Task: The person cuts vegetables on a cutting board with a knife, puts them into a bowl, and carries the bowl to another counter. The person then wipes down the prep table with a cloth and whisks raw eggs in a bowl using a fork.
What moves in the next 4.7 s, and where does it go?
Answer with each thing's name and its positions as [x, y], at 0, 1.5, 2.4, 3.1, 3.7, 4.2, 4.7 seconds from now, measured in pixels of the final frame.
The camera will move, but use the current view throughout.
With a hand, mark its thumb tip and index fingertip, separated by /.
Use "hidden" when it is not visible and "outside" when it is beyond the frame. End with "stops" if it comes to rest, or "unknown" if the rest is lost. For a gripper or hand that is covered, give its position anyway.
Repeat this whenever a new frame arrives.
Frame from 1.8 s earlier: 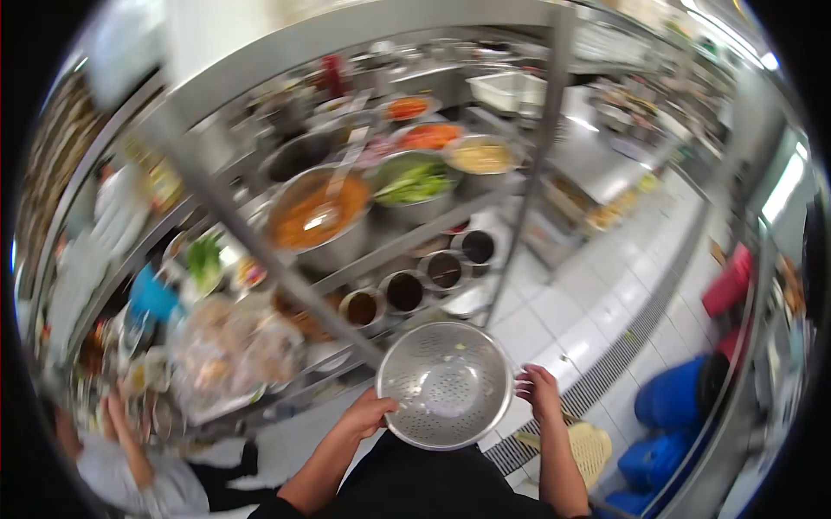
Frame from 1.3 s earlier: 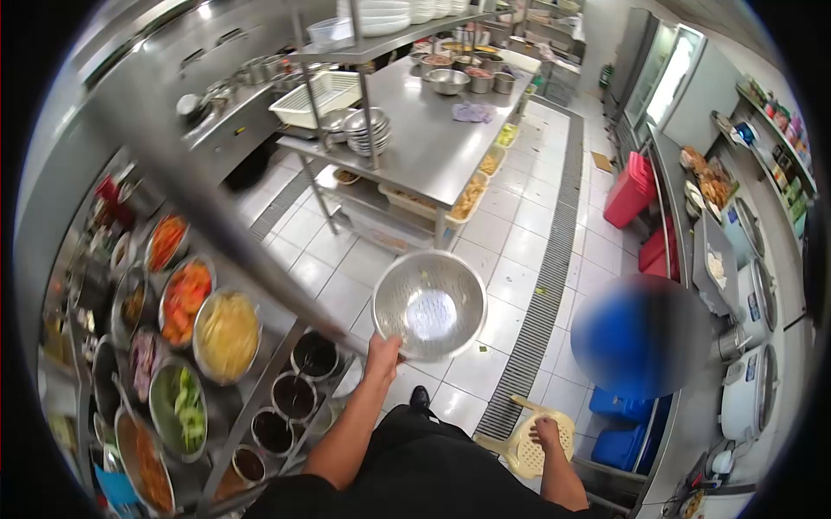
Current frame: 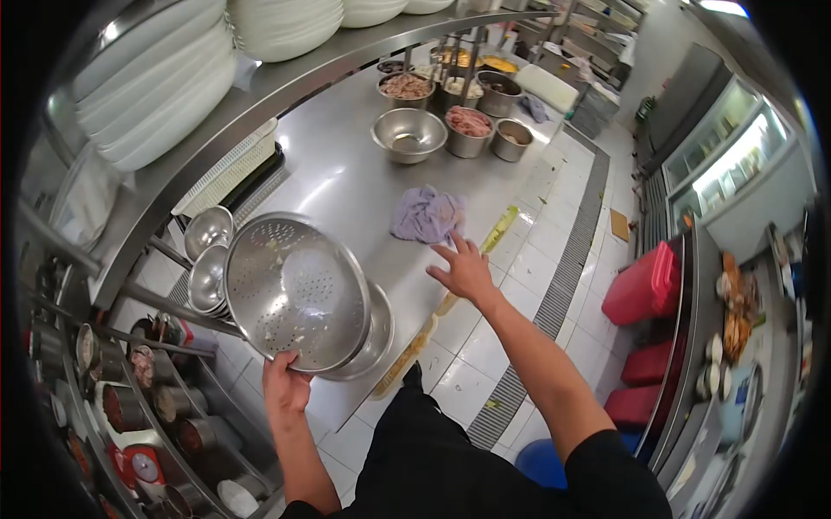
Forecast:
perforated steel colander: [296, 292] [436, 213] [438, 200] [409, 119] [415, 127] stops
fine-holed steel colander: [361, 335] [361, 335] [361, 335] [361, 335] [371, 269] [344, 197] [313, 353]
steel mixing bowl: [409, 134] [409, 134] [397, 121] [353, 194] [353, 194] hidden hidden
purple cloth: [426, 214] [603, 252] [495, 229] [438, 162] [502, 181] [499, 173] [401, 204]
left hand: [292, 351]/[288, 328] [410, 219]/[404, 213] [374, 133]/[371, 134] [386, 214]/[372, 217] [400, 300]/[379, 300] [350, 224]/[340, 236] [351, 383]/[334, 384]
right hand: [432, 269]/[435, 246] [598, 233]/[597, 242] [474, 199]/[484, 218] [434, 132]/[428, 141] [495, 147]/[485, 163] [499, 164]/[495, 161] [390, 223]/[386, 202]

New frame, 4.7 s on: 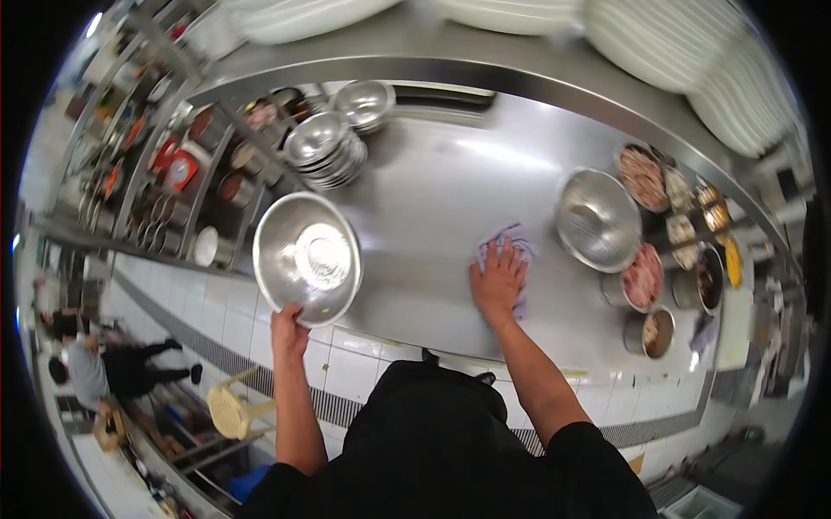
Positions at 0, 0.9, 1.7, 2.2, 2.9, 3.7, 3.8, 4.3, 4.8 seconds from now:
fine-holed steel colander: [306, 258] [406, 245] [469, 236] stops
purple cloth: [506, 257] [517, 336] [538, 315] [705, 349] [694, 345] [696, 344] [696, 343] [693, 348] [691, 350]
small steel bowl: [661, 149] [661, 149] [661, 149] [661, 149] hidden hidden hidden [714, 242] [721, 272]
left hand: [297, 302]/[296, 288] [374, 277]/[372, 263] [559, 323]/[566, 313] [610, 389]/[608, 382] [694, 180]/[688, 175] [632, 113]/[629, 114] [652, 115]/[650, 116] [718, 249]/[716, 233] [718, 275]/[734, 254]
right hand: [477, 258]/[498, 240] [514, 364]/[516, 345] [511, 341]/[514, 324] [696, 364]/[702, 357] [702, 337]/[706, 332] [702, 340]/[707, 338] [702, 339]/[707, 337] [704, 343]/[706, 339] [702, 347]/[705, 341]

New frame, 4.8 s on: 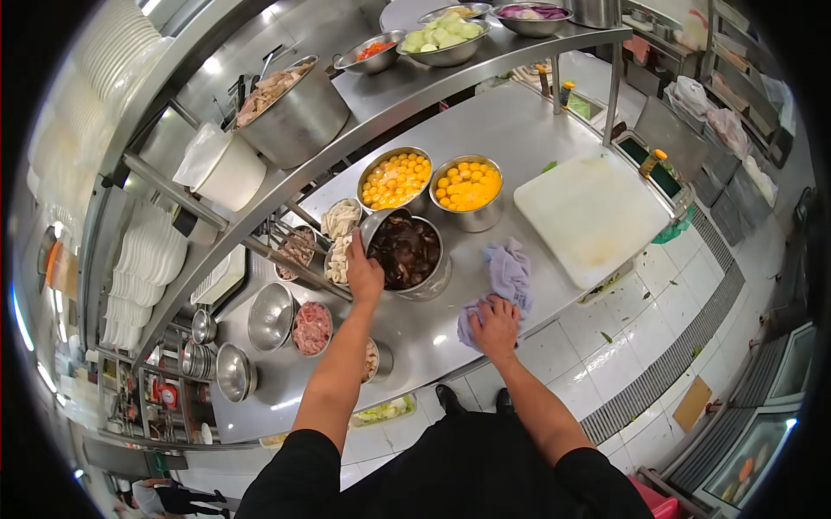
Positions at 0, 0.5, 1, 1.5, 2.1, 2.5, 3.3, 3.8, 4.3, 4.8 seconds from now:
purple cloth: [476, 323] [475, 321] [475, 320] [481, 282] [444, 323] [451, 320] stops
small steel bowl: [387, 241] [374, 229] [377, 225] [378, 249] [353, 300] [204, 342] [198, 326] stops
steel pot of dark mushrooms: [415, 259] [415, 259] [415, 259] [415, 259] [415, 259] [415, 259] [415, 259] [415, 259] [420, 257] [365, 183]
left hand: [366, 257]/[350, 226] [361, 259]/[344, 223] [364, 258]/[348, 221] [357, 278]/[326, 246] [331, 342]/[323, 303] [203, 357]/[199, 354] [198, 336]/[200, 334] [234, 356]/[236, 351] [294, 393]/[296, 390] [314, 392]/[303, 391]
right hand: [475, 312]/[482, 300] [474, 312]/[482, 302] [473, 315]/[480, 299] [497, 259]/[496, 250] [431, 331]/[425, 316] [464, 332]/[465, 320] [452, 418]/[455, 421] [443, 280]/[450, 280] [447, 254]/[450, 259] [382, 154]/[385, 158]

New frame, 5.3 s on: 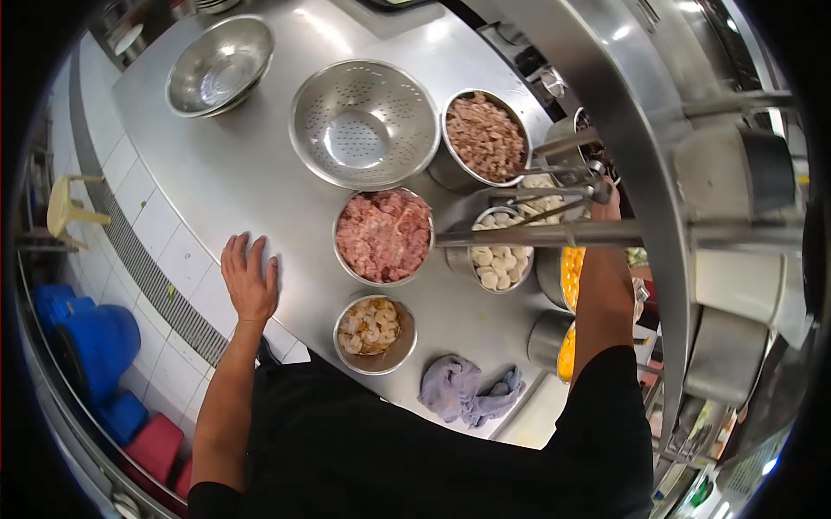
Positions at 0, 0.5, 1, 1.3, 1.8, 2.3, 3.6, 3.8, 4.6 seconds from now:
fine-holed steel colander: [218, 65] [218, 65] [218, 65] [218, 65] [218, 65] [218, 65] [219, 65] [217, 54] [367, 94]
purple cloth: [449, 387] [449, 387] [449, 387] [451, 374] [478, 320] [472, 355] [340, 258] [304, 203] [384, 329]
steel pot of dark mushrooms: [587, 140] [568, 145] [566, 153] [565, 158] [564, 166] stops
steel pot of minced meat: [383, 235] [383, 235] [383, 235] [383, 235] [383, 235] [387, 234] [421, 202] stops
small steel pot of shrimp: [375, 333] [375, 333] [375, 333] [375, 333] [375, 333] [382, 333] [444, 299] stops
left hand: [270, 257]/[260, 236] [272, 255]/[262, 235] [275, 257]/[264, 237] [296, 179]/[278, 165] [284, 184]/[288, 185] [345, 230]/[344, 236] [185, 100]/[192, 106] [188, 92]/[196, 93] [213, 21]/[221, 23]
right hand: [607, 170]/[598, 167] [595, 164]/[587, 162] [582, 315]/[573, 313] [441, 378]/[461, 371] [452, 335]/[468, 325] [414, 344]/[411, 348] [300, 260]/[335, 241] [262, 192]/[295, 169] [357, 304]/[390, 314]

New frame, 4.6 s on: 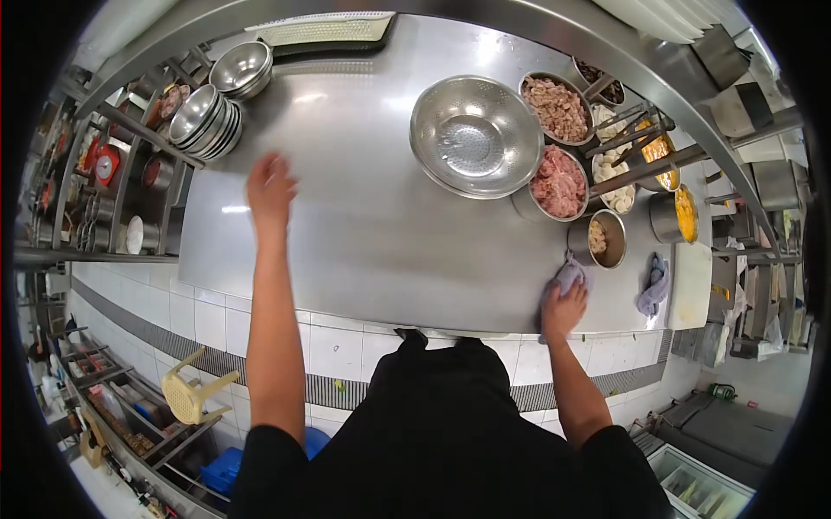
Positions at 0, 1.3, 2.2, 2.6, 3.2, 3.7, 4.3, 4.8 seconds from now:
purple cloth: [566, 285] [696, 301] stops
large steel bowl of raw eggs: [656, 158] [656, 158] [660, 162] [665, 191] [670, 260] [648, 300] [644, 306] [644, 306]
left hand: [281, 155]/[282, 152] [671, 294]/[669, 287] [654, 180]/[652, 181] [657, 214]/[654, 214] [655, 284]/[653, 286] [625, 324]/[626, 321] [603, 320]/[601, 321] [531, 293]/[524, 276]
right hand: [550, 281]/[573, 272] [712, 299]/[722, 297] [690, 237]/[686, 238] [691, 222]/[686, 225] [693, 259]/[684, 257] [676, 282]/[670, 281] [737, 283]/[735, 281] unknown

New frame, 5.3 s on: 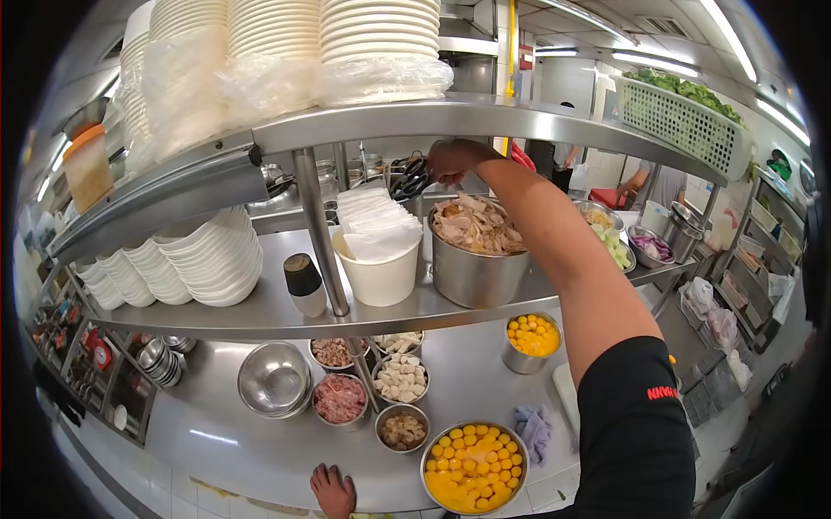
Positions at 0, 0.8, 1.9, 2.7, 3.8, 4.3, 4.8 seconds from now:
metal fork: hidden [437, 160] [524, 241] [505, 454] [501, 465] [497, 475] [500, 458]
left hand: [348, 478]/[333, 466] [349, 478]/[336, 467] [346, 478]/[334, 465] [443, 502]/[422, 470] [405, 487]/[391, 470] stops
right hand: [431, 174]/[431, 172] [450, 134]/[446, 145] [557, 179]/[548, 181] [529, 460]/[534, 460] [512, 459]/[518, 457] [504, 470]/[518, 465] [508, 464]/[518, 458]

